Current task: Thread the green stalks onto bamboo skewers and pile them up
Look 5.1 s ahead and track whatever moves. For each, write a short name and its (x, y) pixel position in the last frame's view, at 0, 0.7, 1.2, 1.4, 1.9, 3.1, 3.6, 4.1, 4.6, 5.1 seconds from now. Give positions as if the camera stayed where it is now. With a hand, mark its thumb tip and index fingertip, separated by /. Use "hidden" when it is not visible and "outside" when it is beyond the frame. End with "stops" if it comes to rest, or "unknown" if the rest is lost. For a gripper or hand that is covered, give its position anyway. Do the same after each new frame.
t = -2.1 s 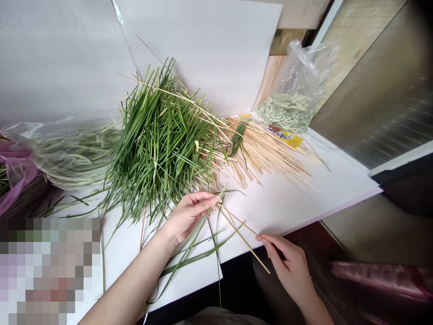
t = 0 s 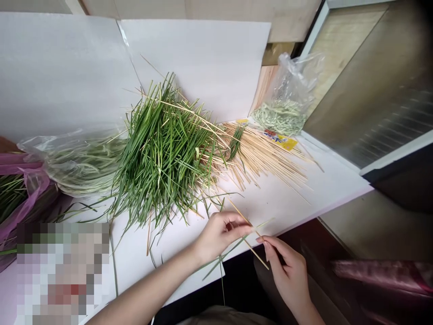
bamboo skewer: (258, 235) (271, 218) (243, 201) (245, 203) (245, 204) stops
thin green stalk: (223, 255) (221, 239) (208, 236) (209, 234) (209, 236) (210, 240) stops
thin green stalk: hidden (201, 240) (181, 221) (184, 220) (184, 221) (185, 220) (183, 222) (188, 221) (184, 225) (184, 225)
left hand: (253, 226)/(251, 233) (229, 214)/(229, 213) (201, 183)/(200, 185) (200, 181)/(199, 187) (201, 183)/(200, 188) (206, 187)/(201, 189) (205, 188)/(201, 191) (207, 188)/(203, 190) (202, 184)/(201, 187) (203, 186)/(199, 187)
right hand: (267, 243)/(258, 242) (281, 226)/(272, 226) (252, 204)/(247, 210) (254, 205)/(249, 210) (255, 206)/(249, 213) (252, 209)/(247, 215) stops

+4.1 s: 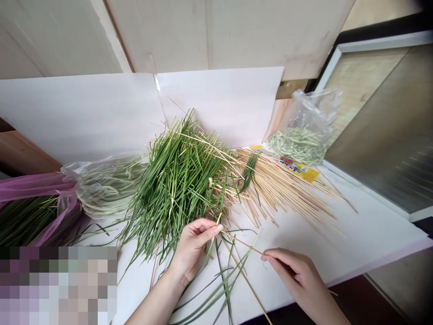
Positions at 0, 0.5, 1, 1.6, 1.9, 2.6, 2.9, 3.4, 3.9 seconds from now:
bamboo skewer: (260, 253) (262, 253) (263, 253) (262, 252) (262, 253) (251, 258) (282, 251) (313, 276) (164, 125)
thin green stalk: (223, 289) (222, 290) (221, 291) (221, 290) (221, 291) (220, 307) (221, 294) (252, 301) (147, 168)
thin green stalk: (200, 266) (195, 271) (194, 271) (194, 271) (194, 271) (213, 286) (217, 280) (248, 281) (141, 163)
left hand: (222, 227)/(216, 227) (217, 222)/(215, 223) (217, 224)/(213, 223) (218, 223)/(214, 224) (220, 225)/(215, 225) (247, 253)/(239, 250) (212, 236)/(220, 234) (162, 290)/(170, 280) outside
right hand: (271, 257)/(263, 264) (273, 257)/(265, 263) (273, 256)/(265, 263) (273, 256)/(265, 264) (271, 256)/(264, 264) (257, 261)/(250, 269) (292, 260)/(281, 262) (327, 284)/(315, 283) (171, 132)/(176, 143)

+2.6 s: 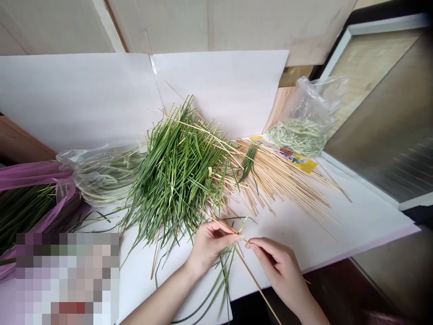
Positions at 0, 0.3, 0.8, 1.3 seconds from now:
bamboo skewer: (248, 242) (277, 236) (306, 256) (163, 106)
thin green stalk: (218, 284) (218, 274) (247, 279) (145, 153)
thin green stalk: (211, 266) (215, 262) (244, 261) (139, 148)
left hand: (244, 237)/(236, 235) (211, 220)/(219, 219) (163, 270)/(171, 262) outside
right hand: (254, 244)/(246, 252) (286, 243)/(276, 245) (318, 263)/(307, 262) (170, 114)/(175, 126)

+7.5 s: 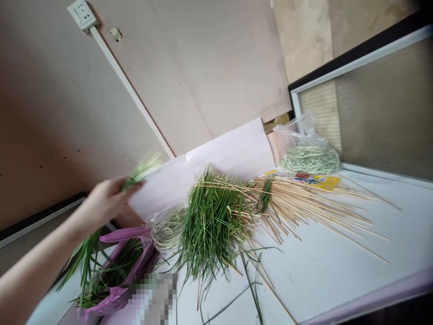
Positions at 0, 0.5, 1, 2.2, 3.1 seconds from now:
bunch of green stalks: hidden (224, 272) (225, 276) (227, 278) (230, 281)

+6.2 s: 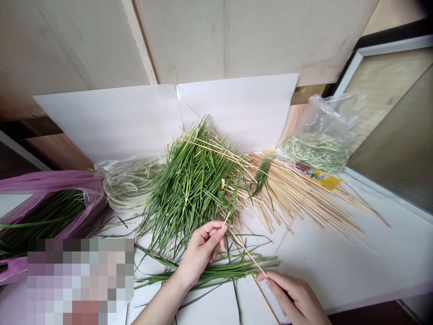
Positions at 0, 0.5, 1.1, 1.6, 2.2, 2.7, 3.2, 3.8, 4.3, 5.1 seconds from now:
bamboo skewer: (263, 273) (263, 275) (264, 276) (264, 275) (265, 277) (276, 276) (276, 276) (272, 277) stops
thin green stalk: (198, 261) (198, 260) (199, 260) (198, 260) (208, 270) (226, 278) stops
thick green stalk with pale base: hidden hidden hidden hidden hidden hidden (219, 262) (208, 261) stops
left hand: (227, 227)/(229, 228) (226, 230)/(230, 236) (228, 232)/(227, 236) (228, 232)/(226, 239) (245, 251)/(240, 257) (243, 248)/(249, 252) (248, 259)/(242, 260) (230, 231)/(232, 237) (232, 235)/(234, 234) (232, 235)/(233, 235)
right hand: (268, 279)/(259, 288) (268, 280)/(258, 290) (267, 280)/(254, 285) (267, 281)/(254, 283) (266, 279)/(255, 287) (277, 277)/(265, 285) (278, 278)/(267, 290) (274, 282)/(262, 279) (273, 282)/(261, 280) (272, 277)/(263, 291)

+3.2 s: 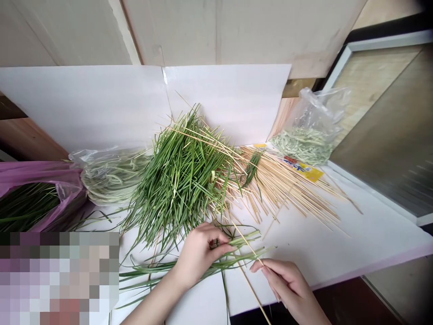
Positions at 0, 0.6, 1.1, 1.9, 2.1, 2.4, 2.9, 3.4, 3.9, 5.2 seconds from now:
thin green stalk: (214, 268) (212, 271) (212, 270) (212, 270) (212, 270) (211, 270) (212, 272) (213, 293) (220, 293) (215, 292)
thick green stalk with pale base: (206, 253) (195, 252) (196, 253) (196, 254) (196, 254) (197, 256) (202, 261) (215, 282) (222, 276) (215, 281)
left hand: (235, 249)/(230, 250) (218, 222)/(219, 229) (220, 226)/(222, 226) (220, 226)/(221, 226) (221, 227)/(221, 228) (223, 229)/(223, 231) (229, 238)/(228, 239) (250, 262)/(252, 267) (242, 254)/(240, 251) (220, 225)/(220, 226)
right hand: (263, 265)/(252, 276) (259, 268)/(248, 266) (258, 268)/(247, 267) (257, 264)/(248, 277) (258, 265)/(250, 278) (258, 265)/(250, 280) (258, 266)/(249, 278) (253, 265)/(244, 281) (267, 270)/(259, 288) (259, 266)/(257, 284)

